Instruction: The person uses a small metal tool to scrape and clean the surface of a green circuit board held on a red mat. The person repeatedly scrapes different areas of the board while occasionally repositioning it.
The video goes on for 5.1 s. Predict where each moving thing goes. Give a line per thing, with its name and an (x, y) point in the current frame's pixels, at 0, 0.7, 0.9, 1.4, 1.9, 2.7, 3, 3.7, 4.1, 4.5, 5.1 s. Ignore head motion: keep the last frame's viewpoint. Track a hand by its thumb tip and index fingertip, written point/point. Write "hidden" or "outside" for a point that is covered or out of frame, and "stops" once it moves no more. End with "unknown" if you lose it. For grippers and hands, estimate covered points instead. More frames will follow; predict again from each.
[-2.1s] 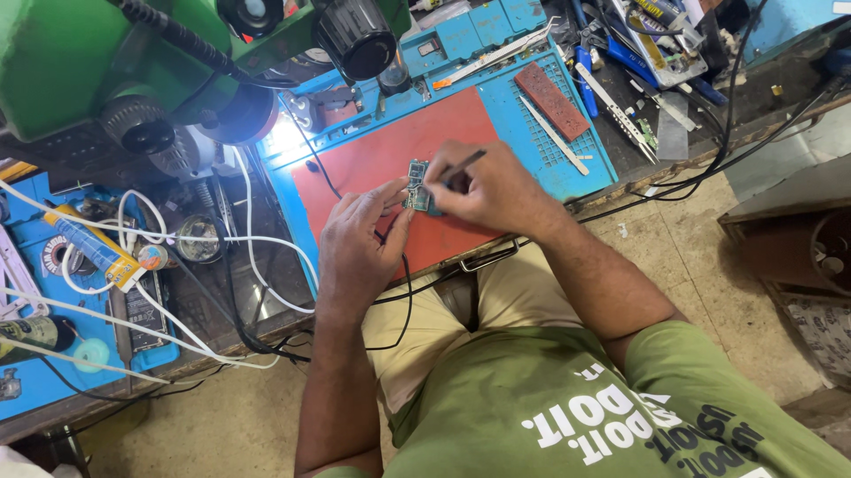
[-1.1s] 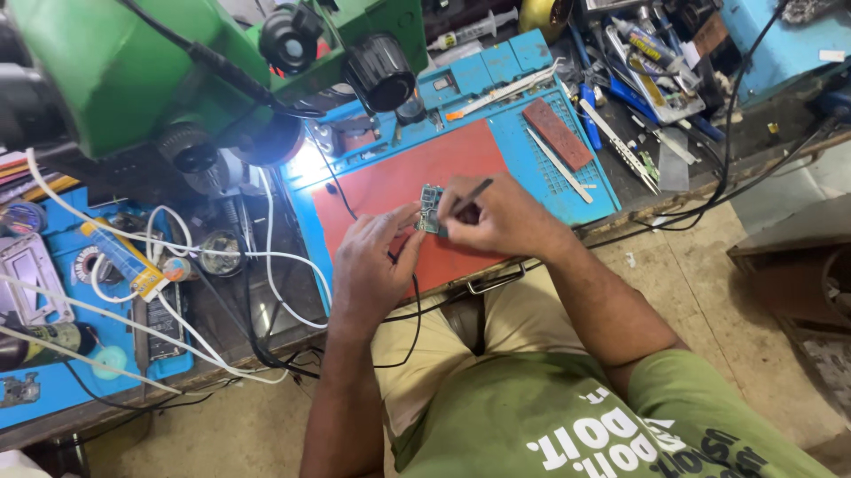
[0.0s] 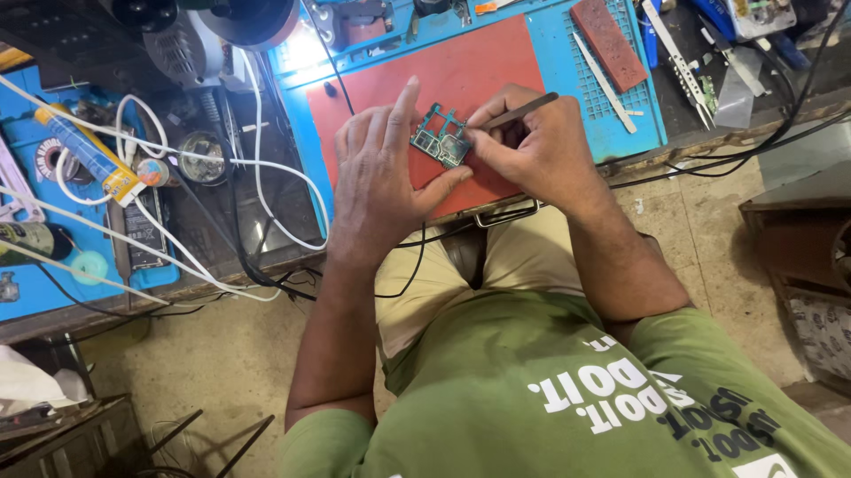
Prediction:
thin metal scraping tool: (512, 114) (507, 120) (504, 120) (489, 120) (488, 128) (490, 124) (496, 118) (501, 120) (509, 112) (519, 110) (518, 115)
left hand: (466, 176)/(411, 76) (457, 176)/(424, 87) (456, 175)/(423, 87) (452, 176)/(427, 94) (452, 177)/(435, 110) (452, 175)/(437, 118) (438, 164)/(437, 127) (434, 164)/(436, 133) (461, 188)/(437, 132) (418, 168)/(436, 131) (410, 165)/(431, 101)

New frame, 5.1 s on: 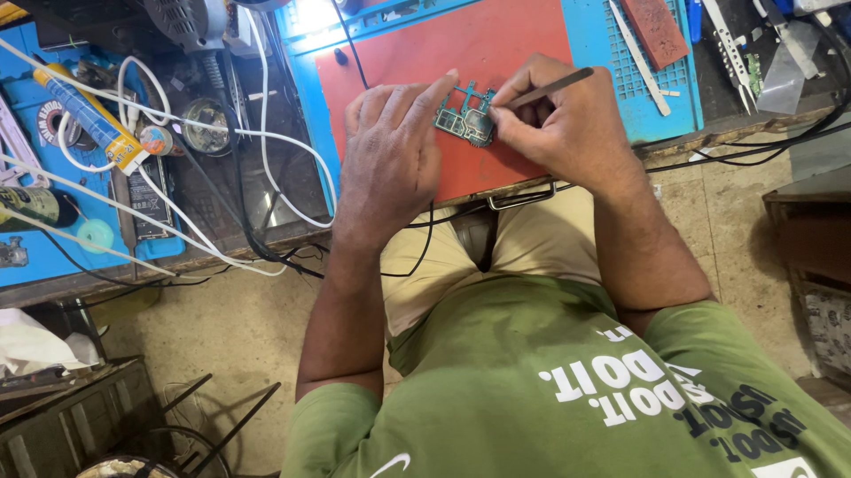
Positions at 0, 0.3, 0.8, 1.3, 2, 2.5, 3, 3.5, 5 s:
small green circuit board: (467, 117) (470, 115) (459, 127) (455, 132) stops
thin metal scraping tool: (541, 92) (535, 102) (550, 93) (521, 112) (510, 102) (518, 94) (515, 101) stops
left hand: (423, 142)/(448, 73) (455, 144)/(454, 102) (469, 162)/(441, 120) (481, 170)/(445, 75) (480, 173)/(447, 84) (482, 173)/(447, 83) (481, 172)/(446, 84) (483, 174)/(448, 89) (482, 171)/(452, 96)
right hand: (497, 118)/(506, 107) (495, 121)/(507, 108) (501, 113)/(511, 105) (481, 121)/(493, 106) (476, 119)/(484, 105) (475, 119)/(485, 103) (475, 125)/(485, 109) stops

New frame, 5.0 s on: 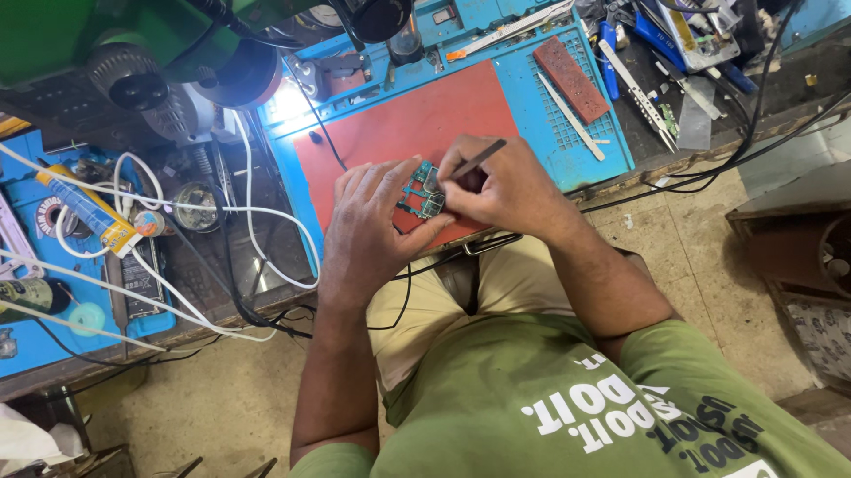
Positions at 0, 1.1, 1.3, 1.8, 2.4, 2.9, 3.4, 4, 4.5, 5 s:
thin metal scraping tool: (473, 162) (472, 165) (476, 158) (477, 158) (458, 175) (473, 174) (481, 161) (448, 171) (414, 154) (418, 157)
left hand: (451, 222)/(416, 160) (448, 226)/(415, 147) (440, 226)/(410, 134) (440, 227)/(410, 137) (440, 227)/(413, 138) (442, 229)/(413, 141) (445, 220)/(395, 131) (447, 220)/(377, 126) (441, 224)/(354, 125) (445, 222)/(349, 125)
right hand: (445, 181)/(452, 171) (444, 181)/(452, 169) (443, 182)/(450, 170) (444, 172)/(452, 164) (440, 182)/(447, 171) (442, 183)/(445, 172) (444, 178)/(447, 165) (427, 180)/(427, 159) (419, 181)/(412, 154) (417, 183)/(416, 165)

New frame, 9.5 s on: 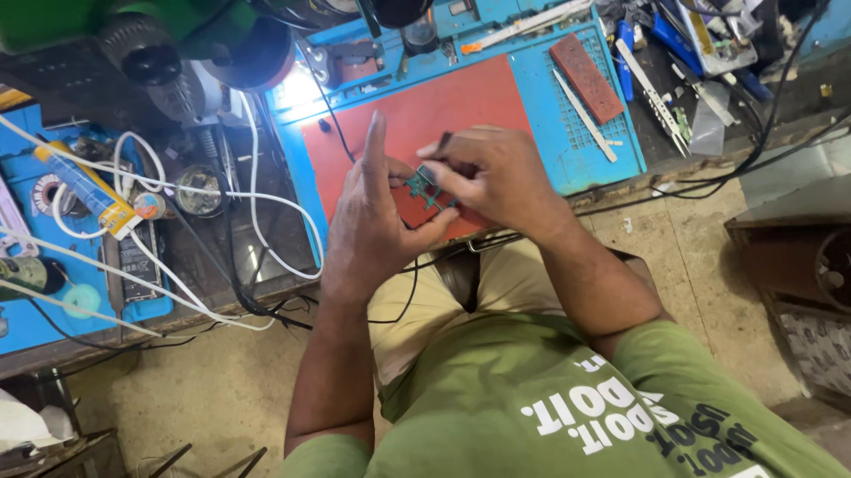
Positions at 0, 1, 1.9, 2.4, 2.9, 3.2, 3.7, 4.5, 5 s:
thin metal scraping tool: (440, 150) (433, 171) (434, 167) (440, 156) (429, 155) (427, 158) (426, 158) (431, 156) (425, 165)

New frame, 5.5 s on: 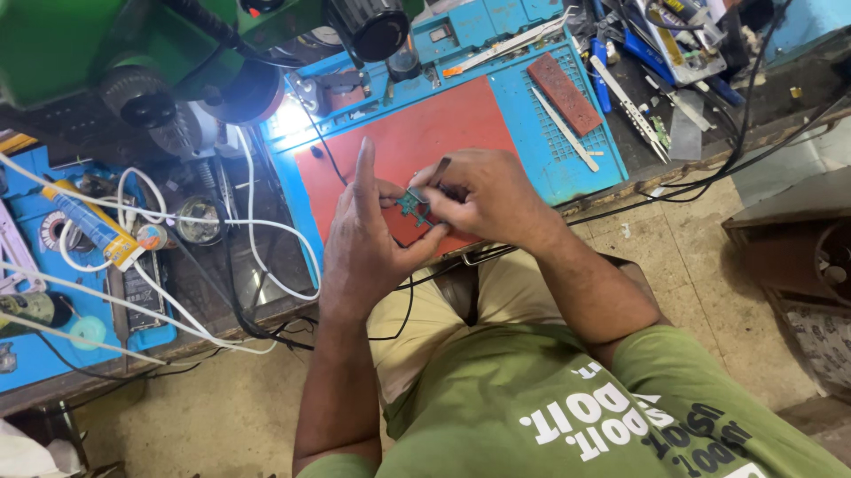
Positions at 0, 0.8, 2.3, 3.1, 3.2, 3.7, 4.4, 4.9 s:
thin metal scraping tool: (436, 175) (435, 182) (439, 159) (440, 153) (439, 155) (437, 161) (435, 169) (443, 160)
left hand: (441, 236)/(363, 141) (427, 236)/(370, 139) (403, 237)/(379, 143) stops

